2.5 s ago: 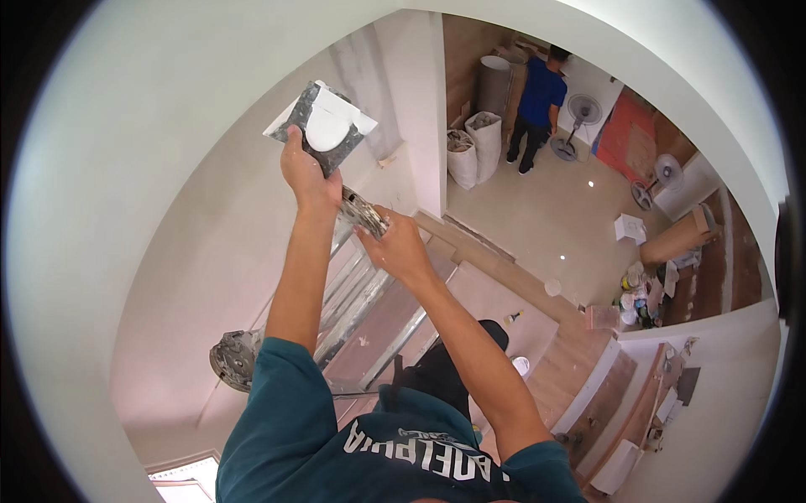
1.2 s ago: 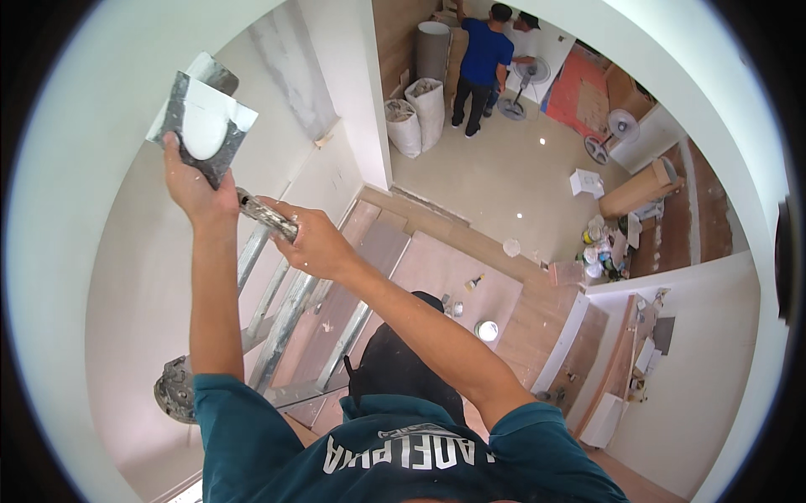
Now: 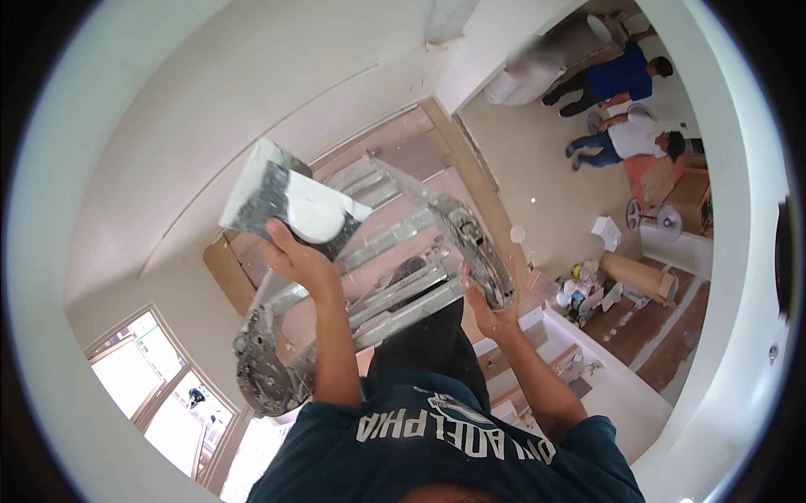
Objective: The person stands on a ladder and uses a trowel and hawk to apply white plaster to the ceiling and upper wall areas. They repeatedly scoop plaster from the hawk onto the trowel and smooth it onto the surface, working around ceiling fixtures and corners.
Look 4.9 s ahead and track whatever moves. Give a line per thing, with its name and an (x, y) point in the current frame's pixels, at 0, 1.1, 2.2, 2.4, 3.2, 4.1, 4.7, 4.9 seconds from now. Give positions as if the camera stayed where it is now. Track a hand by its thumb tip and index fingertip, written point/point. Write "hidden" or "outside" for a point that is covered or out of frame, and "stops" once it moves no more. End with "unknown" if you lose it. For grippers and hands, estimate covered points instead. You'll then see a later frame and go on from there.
metal plate with a mound of plaster (hawk): (302, 211) (329, 220) (400, 2) (438, 12) (429, 23) (420, 47) (435, 23) (402, 26)
flat rectangular metal scraper (trowel): (262, 182) (291, 197) (486, 71) (502, 57) (554, 40) (549, 37) (535, 64) (576, 57)
left hand: (266, 221)/(278, 210) (307, 219)/(310, 220) (375, 12)/(385, 7) (429, 17)/(426, 14) outside/(405, 2) outside/(418, 18) outside/(386, 2) (339, 0)/(356, 10)
right hand: (464, 285)/(478, 248) (479, 308)/(470, 258) (500, 71)/(521, 52) (512, 58)/(534, 38) (554, 78)/(539, 27) (574, 78)/(540, 48) (557, 85)/(529, 44) (589, 95)/(579, 56)

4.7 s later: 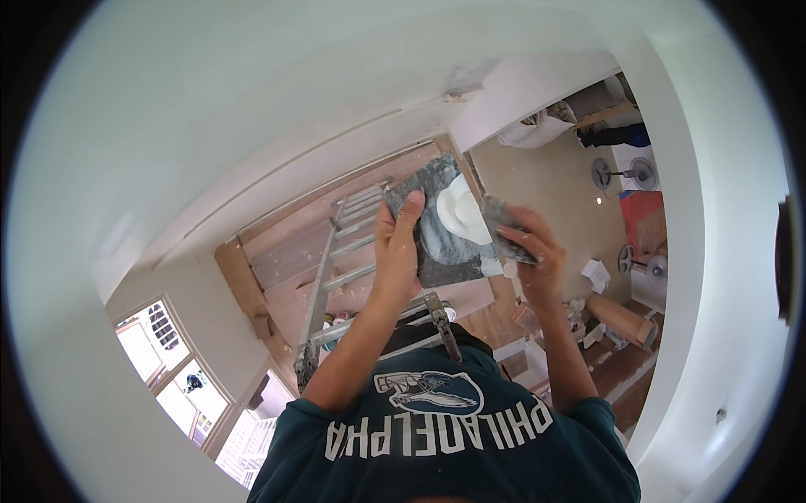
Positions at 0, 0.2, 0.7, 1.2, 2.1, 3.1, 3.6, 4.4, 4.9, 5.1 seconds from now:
metal plate with a mound of plaster (hawk): (445, 224) (425, 220) (434, 218) (447, 219) (457, 252) (465, 283) (465, 286) (463, 291) stops
flat rectangular metal scraper (trowel): (508, 231) (542, 221) (544, 221) (531, 207) (601, 192) (684, 71) stops
left hand: (415, 194)/(418, 189) (389, 196)/(398, 187) (402, 200)/(416, 193) (426, 207)/(438, 208) (442, 233)/(445, 240) (464, 270)/(458, 279) (461, 271)/(457, 274) (457, 274)/(455, 280) stops
right hand: (521, 242)/(506, 222) (543, 249)/(543, 224) (552, 217)/(567, 196) (521, 206)/(551, 183) (595, 218)/(596, 227) (688, 66)/(696, 59) (683, 62)/(690, 55) stops

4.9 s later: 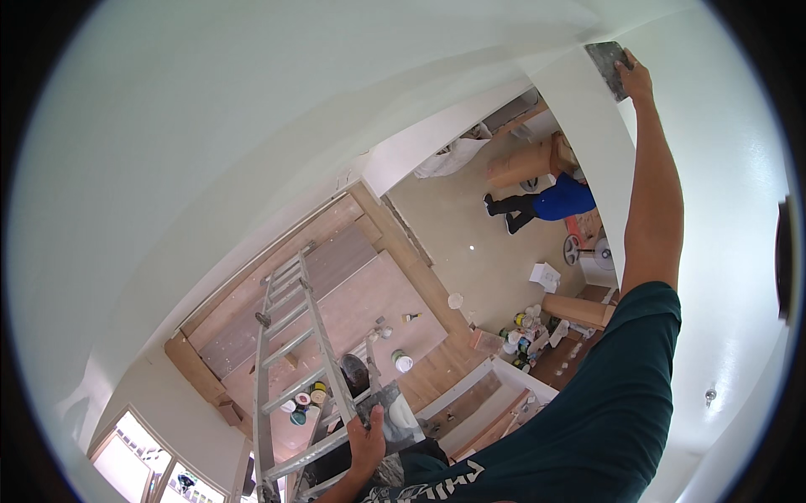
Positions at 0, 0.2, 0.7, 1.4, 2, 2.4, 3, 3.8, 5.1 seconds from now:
metal plate with a mound of plaster (hawk): (390, 419) (390, 418) (389, 417) (390, 416) (389, 417) (389, 417) (389, 416) (389, 420) (374, 371)
flat rectangular metal scraper (trowel): (611, 69) (613, 68) (612, 69) (611, 70) (608, 68) (612, 70) (611, 71) (607, 72) (429, 374)
left hand: (378, 408)/(375, 407) (379, 407)/(375, 404) (378, 406)/(380, 406) (377, 407)/(378, 409) (379, 408)/(375, 405) (378, 408)/(377, 406) (380, 408)/(377, 410) (374, 407)/(374, 411) (338, 351)/(353, 340)
right hand: (614, 60)/(622, 46) (617, 59)/(625, 46) (621, 61)/(631, 49) (614, 60)/(625, 50) (610, 58)/(619, 48) (614, 60)/(625, 51) (612, 61)/(620, 52) (607, 63)/(617, 59) (431, 372)/(414, 365)

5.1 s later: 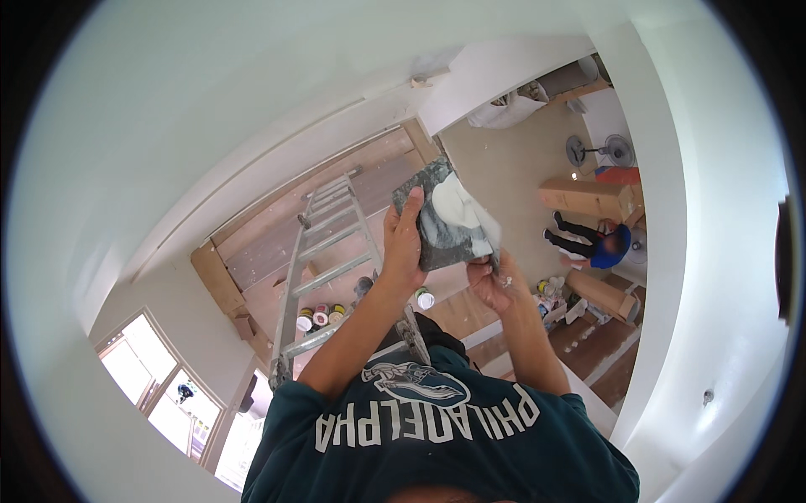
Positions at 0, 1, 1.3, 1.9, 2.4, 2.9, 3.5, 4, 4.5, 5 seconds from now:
metal plate with a mound of plaster (hawk): (443, 218) (426, 201) (412, 209) (429, 270) stops
flat rectangular metal scraper (trowel): (486, 239) (509, 212) (557, 188) (674, 64) (662, 54) (651, 52) (645, 43) (655, 49) (644, 43) (647, 45)
left hand: (416, 189)/(429, 187) (415, 177)/(415, 171) (396, 190)/(397, 197) (425, 253)/(424, 258) (427, 255)/(424, 265) (428, 254)/(425, 264) stops
right hand: (489, 237)/(474, 228) (509, 209)/(520, 201) (555, 214)/(550, 202) (678, 64)/(687, 61) (670, 67)/(664, 61) (656, 64)/(654, 61) (647, 48)/(649, 52) (657, 56)/(663, 60) (647, 49)/(653, 54) (649, 52)/(659, 57)

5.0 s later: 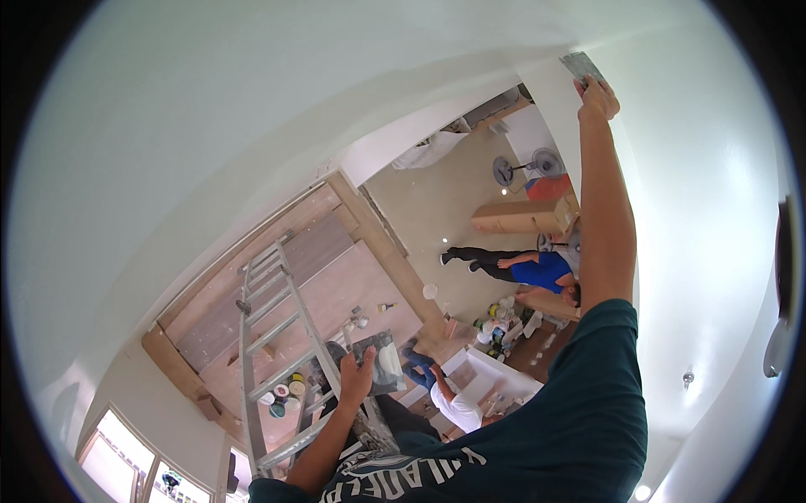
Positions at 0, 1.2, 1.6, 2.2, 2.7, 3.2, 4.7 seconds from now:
metal plate with a mound of plaster (hawk): (375, 365) (375, 364) (375, 364) (375, 263) (336, 315) (342, 337) (336, 335)
flat rectangular metal scraper (trowel): (582, 69) (576, 68) (591, 78) (481, 256) (472, 306) (449, 342) (449, 332)
left hand: (372, 347)/(373, 352) (371, 347)/(372, 353) (371, 347)/(372, 353) (338, 247)/(350, 239) (306, 285)/(327, 274) (321, 318)/(337, 303) (315, 323)/(318, 298)
right hand: (585, 78)/(595, 80) (580, 75)/(589, 79) (593, 84)/(600, 87) (496, 270)/(459, 264) (475, 308)/(482, 247) (442, 341)/(454, 300) (450, 327)/(457, 308)

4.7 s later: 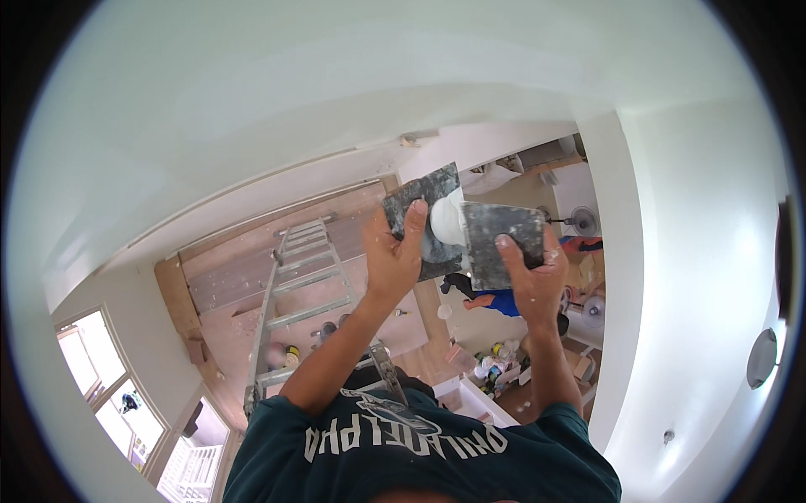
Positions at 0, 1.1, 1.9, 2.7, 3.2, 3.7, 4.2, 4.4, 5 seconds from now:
metal plate with a mound of plaster (hawk): (428, 223) (362, 294) stops
flat rectangular metal scraper (trowel): (504, 245) (637, 140) (640, 126) (637, 134) (630, 125) (630, 136) (619, 125) (620, 124) (624, 141)
left hand: (422, 203)/(422, 196) (350, 285)/(354, 284) (351, 289)/(353, 294) (354, 289)/(356, 293) (355, 286)/(357, 291) (354, 283)/(356, 284) stops
right hand: (507, 237)/(512, 231) (640, 140)/(637, 140) (646, 132)/(642, 130) (640, 137)/(640, 140) (636, 132)/(638, 132) (637, 139)/(639, 142) (627, 131)/(631, 133) (628, 129)/(631, 131) (632, 147)/(633, 151)

